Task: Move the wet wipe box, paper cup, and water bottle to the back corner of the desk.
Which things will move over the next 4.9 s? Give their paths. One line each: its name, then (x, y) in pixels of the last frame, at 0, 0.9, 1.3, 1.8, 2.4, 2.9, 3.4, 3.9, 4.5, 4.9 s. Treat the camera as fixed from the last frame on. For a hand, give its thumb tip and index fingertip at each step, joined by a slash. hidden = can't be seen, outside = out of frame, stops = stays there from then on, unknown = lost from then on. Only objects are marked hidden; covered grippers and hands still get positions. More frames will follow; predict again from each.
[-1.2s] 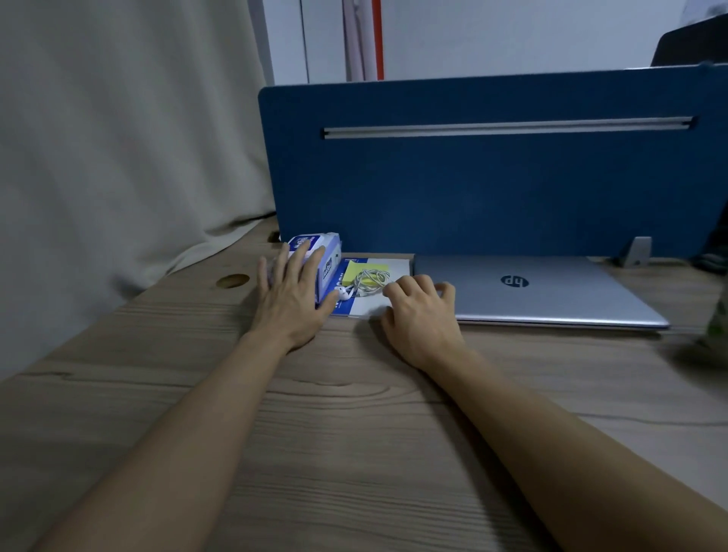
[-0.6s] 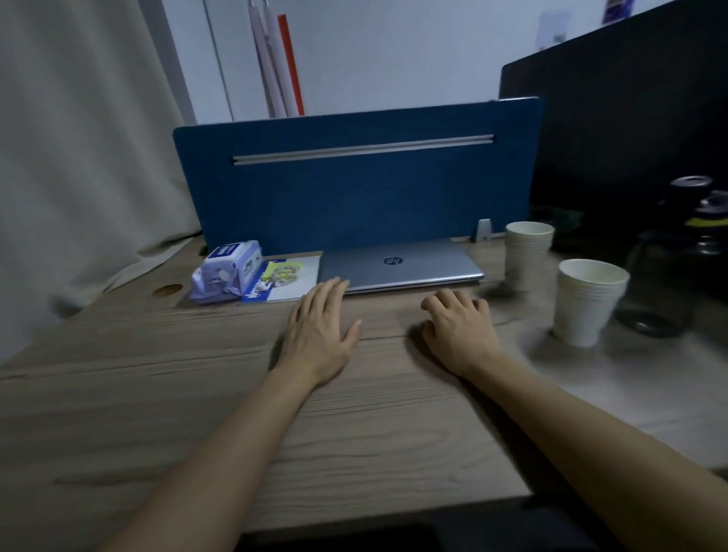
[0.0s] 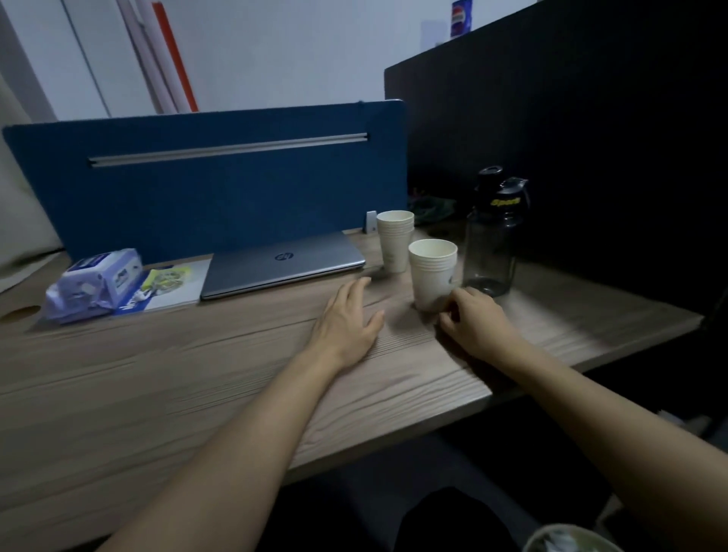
stack of white paper cups: (432, 274) (404, 179) (393, 185) (394, 216) (367, 208) (354, 201) stops
stack of white paper cups: (395, 240) (395, 240) (395, 240) (393, 244) (368, 233) (356, 224) stops
left hand: (382, 308)/(366, 276) (390, 199)/(391, 184) (385, 203)/(385, 194) (372, 241)/(365, 221) (328, 259)/(329, 258) (328, 255)/(328, 257) (328, 255)/(327, 257) (335, 272)/(335, 268) (379, 308)/(381, 294) (374, 303)/(377, 285)
right hand: (440, 316)/(450, 312) (406, 203)/(412, 186) (397, 206)/(405, 191) (393, 244)/(402, 225) (369, 247)/(376, 241) (357, 238)/(363, 241) (357, 237)/(363, 240) (376, 261)/(387, 252) (468, 280)/(475, 287) (473, 274)/(516, 255)

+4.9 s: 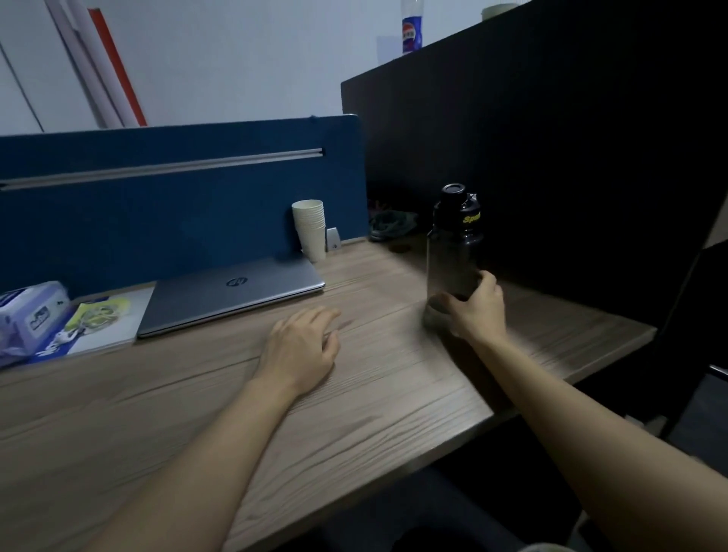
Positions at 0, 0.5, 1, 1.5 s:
dark translucent sports water bottle: (454, 258) (388, 241) (353, 223) (348, 216)
left hand: (333, 333)/(336, 311) (289, 306)/(290, 286) (284, 284)/(284, 275) (285, 283)/(285, 279)
right hand: (436, 294)/(477, 272) (374, 276)/(406, 255) (345, 254)/(369, 239) (340, 246)/(365, 234)

